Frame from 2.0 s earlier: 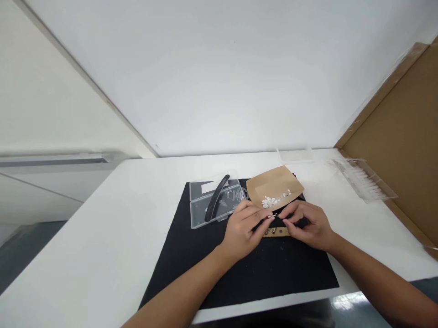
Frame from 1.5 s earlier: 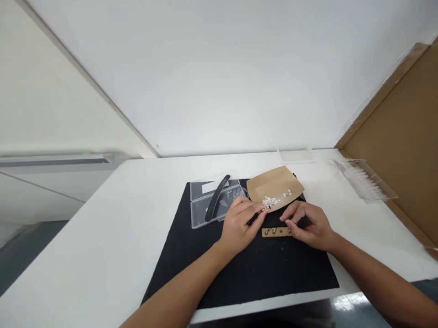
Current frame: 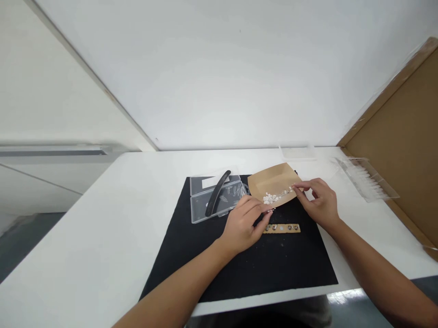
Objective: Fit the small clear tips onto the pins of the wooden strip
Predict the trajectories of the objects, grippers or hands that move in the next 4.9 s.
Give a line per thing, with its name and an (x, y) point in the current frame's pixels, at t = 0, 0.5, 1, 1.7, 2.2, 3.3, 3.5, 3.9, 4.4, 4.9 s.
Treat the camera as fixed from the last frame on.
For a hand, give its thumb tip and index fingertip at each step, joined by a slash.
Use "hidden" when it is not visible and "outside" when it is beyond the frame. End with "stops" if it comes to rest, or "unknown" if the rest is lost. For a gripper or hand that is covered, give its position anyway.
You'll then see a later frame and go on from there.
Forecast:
small metal pin: (272, 210) (272, 211) (274, 210) (276, 217) (285, 224) (282, 227) stops
left hand: (269, 213)/(275, 209) (270, 214)/(276, 211) (272, 214)/(277, 208) (277, 222)/(280, 216) (280, 241)/(278, 222) (275, 235)/(272, 224) stops
right hand: (296, 188)/(293, 186) (297, 184)/(296, 183) (286, 206)/(282, 199) (281, 219)/(277, 215) (288, 226)/(286, 223) (285, 231)/(286, 228) (290, 235)/(291, 225) (291, 229)/(294, 229) (292, 234)/(290, 229) (292, 230)/(291, 231)

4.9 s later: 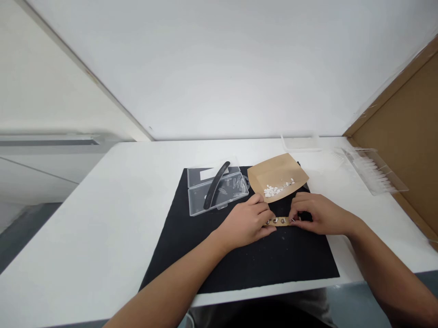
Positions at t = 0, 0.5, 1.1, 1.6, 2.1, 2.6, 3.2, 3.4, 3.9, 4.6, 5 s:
small metal pin: hidden hidden (297, 218) (297, 215) (295, 210) (294, 209) (293, 205) (285, 214) (279, 219) (282, 218) (286, 224)
left hand: (275, 228)/(272, 220) (276, 227)/(271, 220) (276, 228)/(271, 220) (275, 228)/(271, 220) (275, 227)/(271, 219) (276, 227)/(271, 218) (278, 226)/(274, 217) (279, 223)/(280, 212) (278, 222)/(281, 217) (277, 221)/(282, 218) (278, 226)/(287, 221)
right hand: (294, 223)/(293, 224) (294, 221)/(294, 222) (297, 222)/(297, 218) (300, 216)/(301, 215) (297, 211)/(299, 212) (297, 208)/(301, 213) (295, 207)/(296, 205) (290, 216)/(290, 211) (286, 222)/(284, 216) (287, 215)/(286, 217) (288, 226)/(291, 229)

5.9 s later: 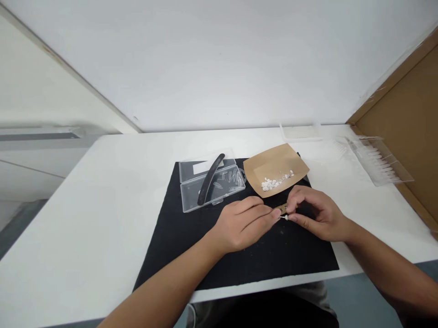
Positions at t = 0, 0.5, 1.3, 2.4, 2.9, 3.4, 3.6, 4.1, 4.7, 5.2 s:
small metal pin: (284, 217) (283, 219) (282, 213) (282, 220) (282, 219) (280, 218) (276, 214) (276, 215) (278, 221) (279, 223)
left hand: (275, 218)/(280, 216) (273, 218)/(280, 215) (276, 216)/(281, 214) (282, 226)/(283, 223) (280, 224)/(280, 224) (278, 222)/(281, 223) (275, 217)/(277, 219) (275, 218)/(278, 218) (275, 223)/(279, 223) (275, 224)/(279, 225)
right hand: (290, 217)/(289, 215) (288, 223)/(284, 219) (289, 212)/(289, 213) (290, 221)/(292, 223) (292, 222)/(295, 224) (301, 216)/(304, 222) (309, 204)/(310, 214) (292, 206)/(301, 208) (291, 200)/(288, 203) (297, 190)/(289, 189)

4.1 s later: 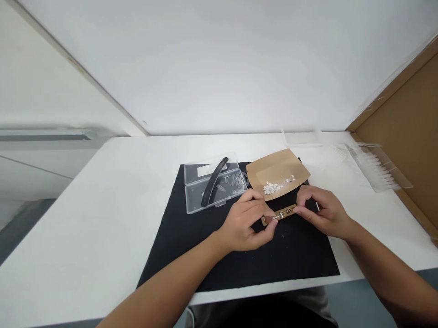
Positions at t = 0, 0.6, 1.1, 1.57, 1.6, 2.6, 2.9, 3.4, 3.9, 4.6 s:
small metal pin: (278, 217) (280, 223) (281, 226) (282, 226) (282, 227) (279, 217) (275, 206) (280, 213) (282, 220) (296, 208)
left hand: (277, 220)/(280, 221) (277, 225)/(281, 225) (277, 227)/(281, 228) (278, 228)/(283, 228) (278, 228)/(283, 228) (276, 219)/(280, 219) (273, 209)/(275, 208) (277, 217)/(283, 213) (280, 222)/(286, 217) (278, 225)/(275, 213)
right hand: (294, 209)/(302, 211) (293, 204)/(290, 206) (298, 194)/(290, 192) (299, 182)/(300, 180) (299, 182)/(300, 180) (301, 180)/(302, 180) (290, 211)/(288, 202) (284, 219)/(283, 214) (286, 226)/(283, 219) (299, 212)/(299, 210)

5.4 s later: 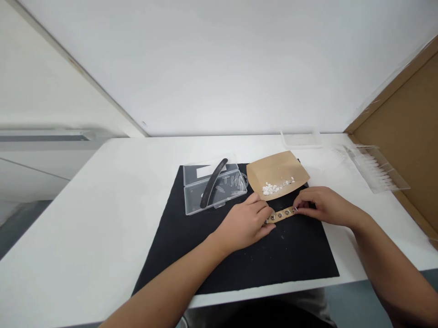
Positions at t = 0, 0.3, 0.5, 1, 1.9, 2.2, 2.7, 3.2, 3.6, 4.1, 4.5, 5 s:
right hand: (296, 210)/(294, 211) (298, 211)/(295, 210) (308, 196)/(305, 195) (320, 174)/(321, 170) (321, 174)/(319, 172) (321, 176)/(321, 172) (318, 174)/(319, 175) (319, 172)/(321, 177) (324, 172)/(323, 177) (329, 171)/(327, 174) (332, 171)/(332, 173) (330, 174)/(331, 179)

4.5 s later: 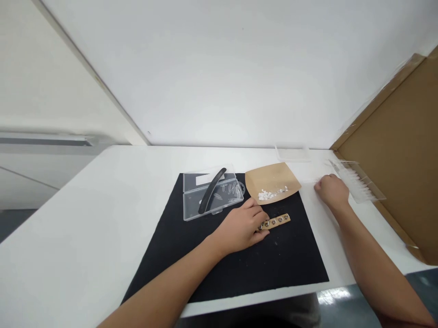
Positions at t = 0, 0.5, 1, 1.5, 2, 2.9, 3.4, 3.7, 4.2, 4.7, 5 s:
wooden strip with metal sockets: (273, 222) (273, 222) (272, 222) (269, 222) (267, 223) (267, 223) (267, 223) (265, 225) stops
small clear nail tip: hidden (315, 188) (301, 189) (280, 215) (275, 219) (274, 220) (275, 218) (267, 222) hidden hidden hidden
left hand: (266, 232)/(266, 223) (267, 232)/(266, 223) (272, 225)/(269, 216) (279, 226)/(276, 218) (273, 220)/(273, 221) (271, 224)/(272, 222) (266, 236)/(259, 224) (263, 234)/(261, 230) (263, 229)/(262, 230) stops
right hand: (320, 182)/(321, 185) (319, 185)/(320, 190) (301, 188)/(303, 194) (279, 216)/(283, 220) (277, 219)/(278, 222) (279, 221)/(278, 223) (277, 219)/(278, 221) (270, 225)/(271, 226) stops

